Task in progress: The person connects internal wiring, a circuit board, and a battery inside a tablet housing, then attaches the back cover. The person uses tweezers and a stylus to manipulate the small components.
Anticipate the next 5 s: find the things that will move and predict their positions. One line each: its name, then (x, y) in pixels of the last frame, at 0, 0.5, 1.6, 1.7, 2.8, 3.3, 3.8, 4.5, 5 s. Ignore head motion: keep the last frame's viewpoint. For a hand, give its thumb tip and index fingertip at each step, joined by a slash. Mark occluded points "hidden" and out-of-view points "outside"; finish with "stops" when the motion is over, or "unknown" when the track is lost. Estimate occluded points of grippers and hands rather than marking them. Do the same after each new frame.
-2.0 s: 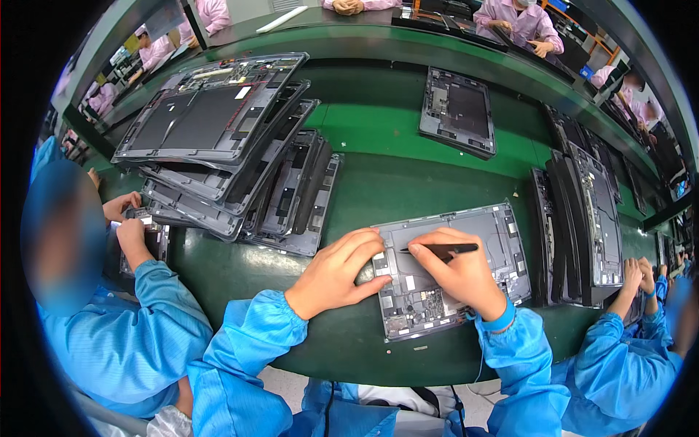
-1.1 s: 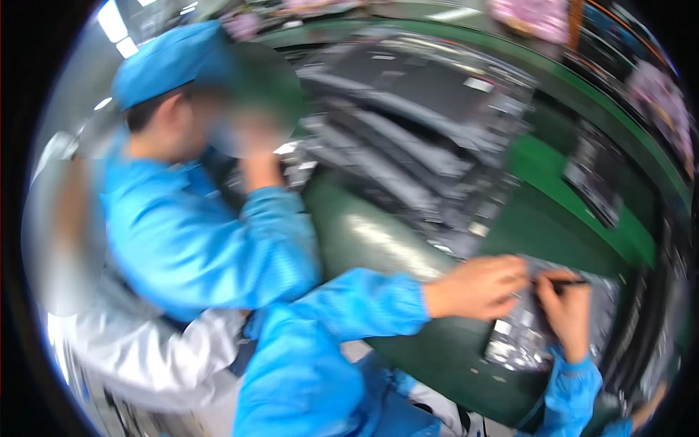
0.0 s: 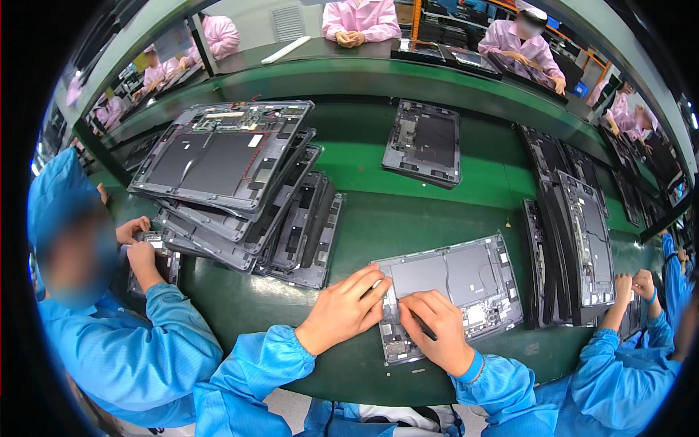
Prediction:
black tweezers: (422, 323) (422, 322) (434, 330) (435, 330) (444, 327) (435, 345) (442, 347) (455, 333) (488, 318)
open gray tablet housing: (448, 297) (432, 292) (440, 302) (440, 302) (436, 294) (434, 296) (438, 296) (449, 296) (481, 297)
left hand: (377, 302)/(390, 281) (382, 317)/(397, 292) (381, 327)/(401, 307) (381, 327)/(401, 307) (386, 330)/(396, 312) (386, 329)/(398, 310) (386, 338)/(398, 319) (397, 329)/(409, 310) (424, 270)/(411, 261)
right hand: (406, 311)/(405, 304) (403, 310)/(404, 303) (410, 319)/(411, 313) (410, 320)/(411, 315) (414, 318)/(415, 314) (411, 327)/(409, 322) (426, 326)/(426, 319) (437, 317)/(438, 317) (469, 297)/(466, 294)

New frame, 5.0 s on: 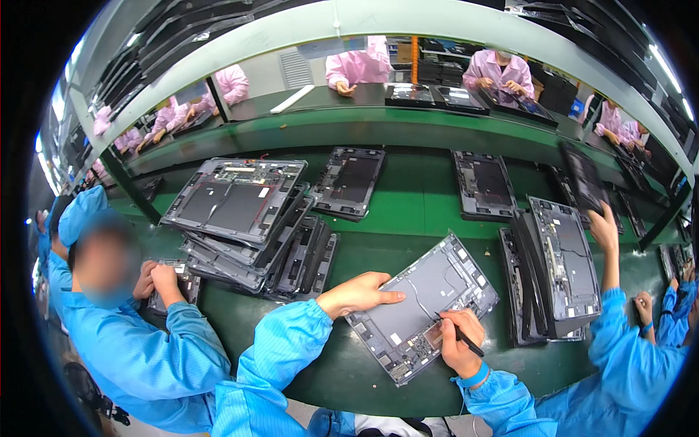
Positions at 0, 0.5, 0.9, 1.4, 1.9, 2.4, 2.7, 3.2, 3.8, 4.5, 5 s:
black tweezers: (463, 338) (466, 331) (463, 333) (461, 325) (460, 326) (468, 320) (502, 333) (493, 292) (444, 335) (416, 383) (419, 373)
open gray tablet housing: (422, 309) (397, 180) (362, 190) stops
open gray tablet housing: (348, 181) (348, 181) (325, 162) (348, 178) (350, 113) (505, 185) (441, 317) (421, 320) (389, 320) (410, 309) (412, 308)
left hand: (405, 297)/(397, 291) (410, 191)/(398, 198) (333, 172)/(317, 173) (336, 180)/(316, 181) (352, 114)/(347, 109) (425, 201)/(414, 183) (421, 329)/(407, 309) (378, 349)/(378, 343) (393, 347)/(390, 341) stops
right hand: (444, 319)/(442, 316) (445, 319)/(441, 322) (440, 324)/(437, 324) (443, 317)/(440, 318) (439, 319)/(436, 320) (462, 303)/(454, 309) (486, 322)/(491, 329) (488, 275)/(495, 277) (418, 339)/(417, 339) (406, 363)/(404, 353) (411, 354)/(408, 346)

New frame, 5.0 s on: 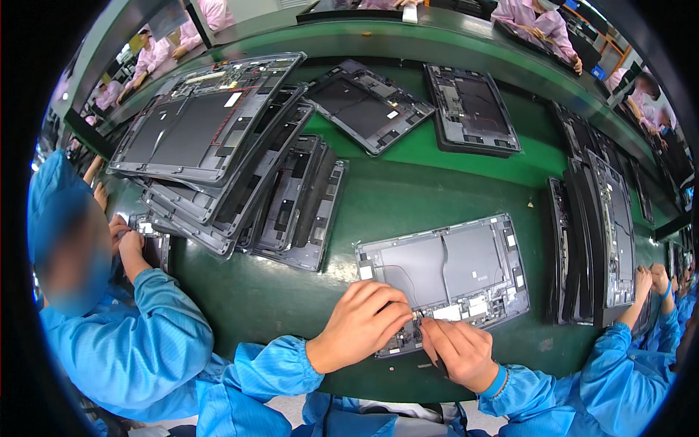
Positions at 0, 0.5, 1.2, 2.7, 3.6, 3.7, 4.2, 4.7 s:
black tweezers: (438, 358) (457, 335) (473, 323) (461, 274) (444, 253) (444, 249) (447, 289) (456, 323)
open gray tablet housing: (443, 282) (444, 284) (452, 283) (472, 282) (466, 287) (467, 287) (472, 285) (477, 286)
left hand: (405, 321)/(406, 313) (406, 308)/(406, 297) (386, 333)/(392, 321) (404, 288)/(410, 283) (391, 295)/(396, 289) (391, 295)/(396, 289) (409, 292)/(419, 271) (414, 290)/(426, 270)
right hand: (428, 331)/(426, 323) (434, 322)/(437, 317) (447, 314)/(448, 310) (442, 271)/(438, 255) (421, 263)/(421, 256) (423, 263)/(424, 257) (430, 282)/(433, 276) (442, 309)/(442, 304)

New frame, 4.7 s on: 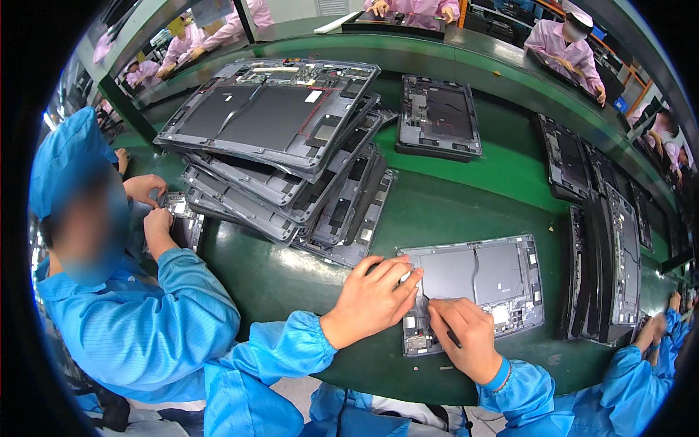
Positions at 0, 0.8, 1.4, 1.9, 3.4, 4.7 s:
black tweezers: (447, 328) (436, 336) (443, 334) (447, 342) (522, 309) (498, 300)
open gray tablet housing: (472, 293) (459, 291) (462, 292) (463, 296) (470, 266) (470, 101)
open gray tablet housing: (439, 116) (439, 116) (439, 116) (439, 116) (439, 116) (366, 95)
left hand: (409, 293)/(422, 272) (397, 322)/(412, 289) (400, 334)/(415, 298) (400, 338)/(416, 307) (465, 235)/(455, 233) (365, 100)/(324, 100)
right hand: (434, 312)/(435, 306) (416, 324)/(416, 318) (425, 321)/(425, 316) (428, 329)/(429, 322) (510, 292)/(498, 290) (486, 293)/(475, 294)

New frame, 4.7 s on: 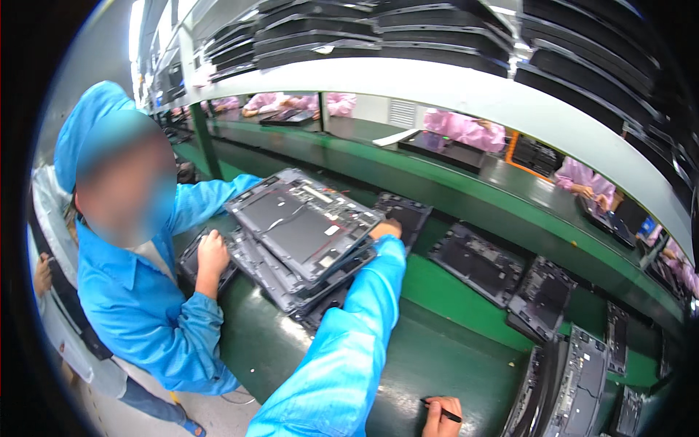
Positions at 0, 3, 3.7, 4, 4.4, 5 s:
open gray tablet housing: (401, 222) (402, 400) outside outside outside outside
left hand: (401, 224)/(368, 214) (361, 415)/(354, 388) outside/(335, 403) (419, 397)/(420, 354) (396, 388)/(390, 359) (542, 408)/(522, 389)
right hand: (436, 404)/(428, 403) (639, 379)/(641, 364) (602, 282)/(598, 274) (583, 322)/(579, 315) (605, 398)/(601, 399) outside

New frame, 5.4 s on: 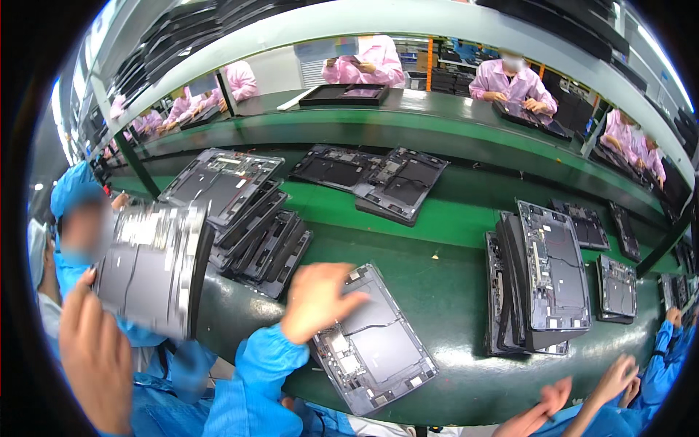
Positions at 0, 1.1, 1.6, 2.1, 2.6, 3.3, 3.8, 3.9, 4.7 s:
black tweezers: hidden (417, 366) (425, 386) hidden hidden hidden hidden hidden hidden
open gray tablet housing: (371, 341) (387, 346) (399, 335) (407, 340) (416, 343) stops
open gray tablet housing: (401, 182) (401, 182) (401, 182) (401, 182) (401, 182) (401, 182) (347, 180) (344, 181) (434, 179)
left hand: (362, 299)/(349, 266) (366, 371)/(365, 363) (375, 368)/(373, 362) (377, 375)/(374, 370) (374, 373)/(370, 368) (344, 315)/(339, 305) (312, 195)/(288, 187) (316, 197)/(293, 194) (394, 193)/(375, 172)
right hand: (545, 399)/(540, 387) (391, 367)/(384, 364) (400, 379)/(397, 368) (406, 387)/(404, 378) (607, 303)/(588, 289) (608, 356)/(604, 339) (619, 308)/(610, 290) (611, 313)/(596, 295) (597, 272)/(586, 268)

